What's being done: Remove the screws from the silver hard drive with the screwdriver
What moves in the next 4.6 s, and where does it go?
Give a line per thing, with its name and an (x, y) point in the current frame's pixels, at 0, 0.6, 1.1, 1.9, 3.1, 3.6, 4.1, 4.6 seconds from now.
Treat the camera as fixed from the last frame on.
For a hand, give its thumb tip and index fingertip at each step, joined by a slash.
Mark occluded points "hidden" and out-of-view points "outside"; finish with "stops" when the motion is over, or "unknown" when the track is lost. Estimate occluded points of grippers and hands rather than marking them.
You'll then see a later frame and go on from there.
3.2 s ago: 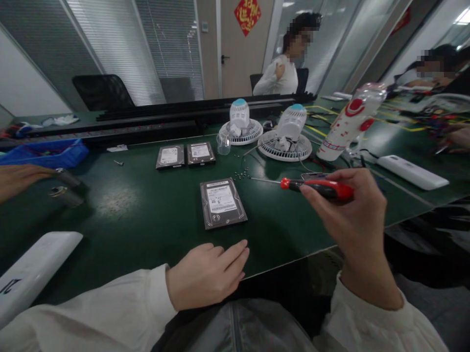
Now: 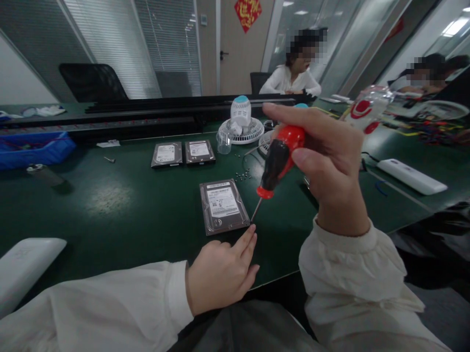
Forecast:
right hand: (283, 151)/(261, 108) (277, 148)/(267, 114) (287, 141)/(268, 116) (264, 164)/(268, 116) (252, 161)/(256, 119) (263, 161)/(270, 121) (269, 155)/(272, 120) (264, 159)/(293, 86)

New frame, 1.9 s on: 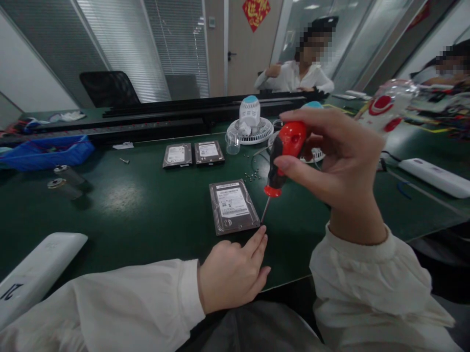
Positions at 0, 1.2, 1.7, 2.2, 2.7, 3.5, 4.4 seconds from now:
red and black screwdriver: (276, 179) (279, 182) (275, 180) (283, 179) (281, 182) (287, 183) (282, 182)
right hand: (277, 166)/(282, 117) (266, 163)/(270, 120) (277, 162)/(285, 122) (284, 157)/(288, 121) (279, 161)/(310, 86) (299, 162)/(292, 125) (322, 157)/(304, 115)

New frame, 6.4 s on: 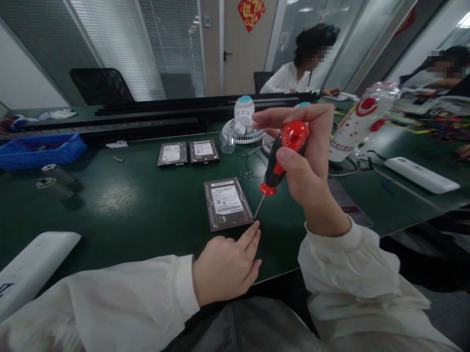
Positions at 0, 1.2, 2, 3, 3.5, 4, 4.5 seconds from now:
right hand: (279, 155)/(281, 124) (277, 153)/(278, 109) (266, 156)/(278, 115) (284, 150)/(288, 102) (283, 150)/(289, 120) (293, 146)/(278, 114) (269, 152)/(289, 121)

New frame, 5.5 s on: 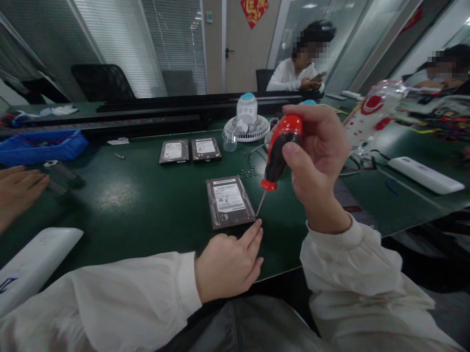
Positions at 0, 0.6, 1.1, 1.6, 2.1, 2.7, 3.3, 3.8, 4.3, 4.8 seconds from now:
red and black screwdriver: (273, 173) (282, 173) (274, 173) (281, 175) (277, 172) (279, 172) (278, 171) (286, 175) stops
right hand: (284, 151)/(290, 110) (295, 139)/(306, 122) (312, 139)/(293, 113) (295, 151)/(303, 119) (286, 153)/(291, 118) (289, 141)/(296, 98) (314, 144)/(302, 110) (306, 152)/(295, 116) unknown

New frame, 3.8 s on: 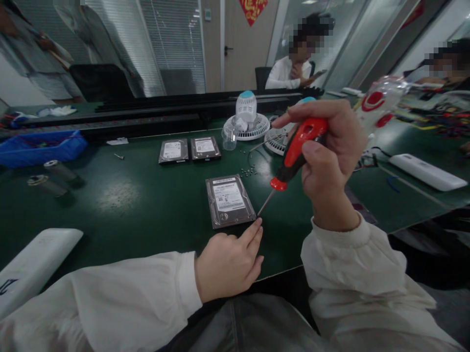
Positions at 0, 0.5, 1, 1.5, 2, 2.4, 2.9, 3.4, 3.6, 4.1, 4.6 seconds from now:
red and black screwdriver: (285, 173) (285, 172) (286, 171) (287, 176) (285, 174) (280, 172) (283, 168) (277, 167) stops

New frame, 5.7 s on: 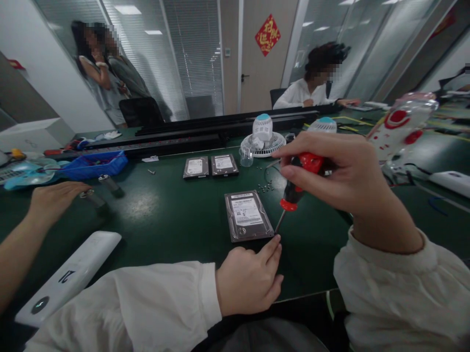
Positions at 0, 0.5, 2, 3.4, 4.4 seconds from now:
right hand: (288, 169)/(273, 163) (284, 171)/(269, 140) (284, 174)/(278, 158) (287, 170)/(271, 147) unknown

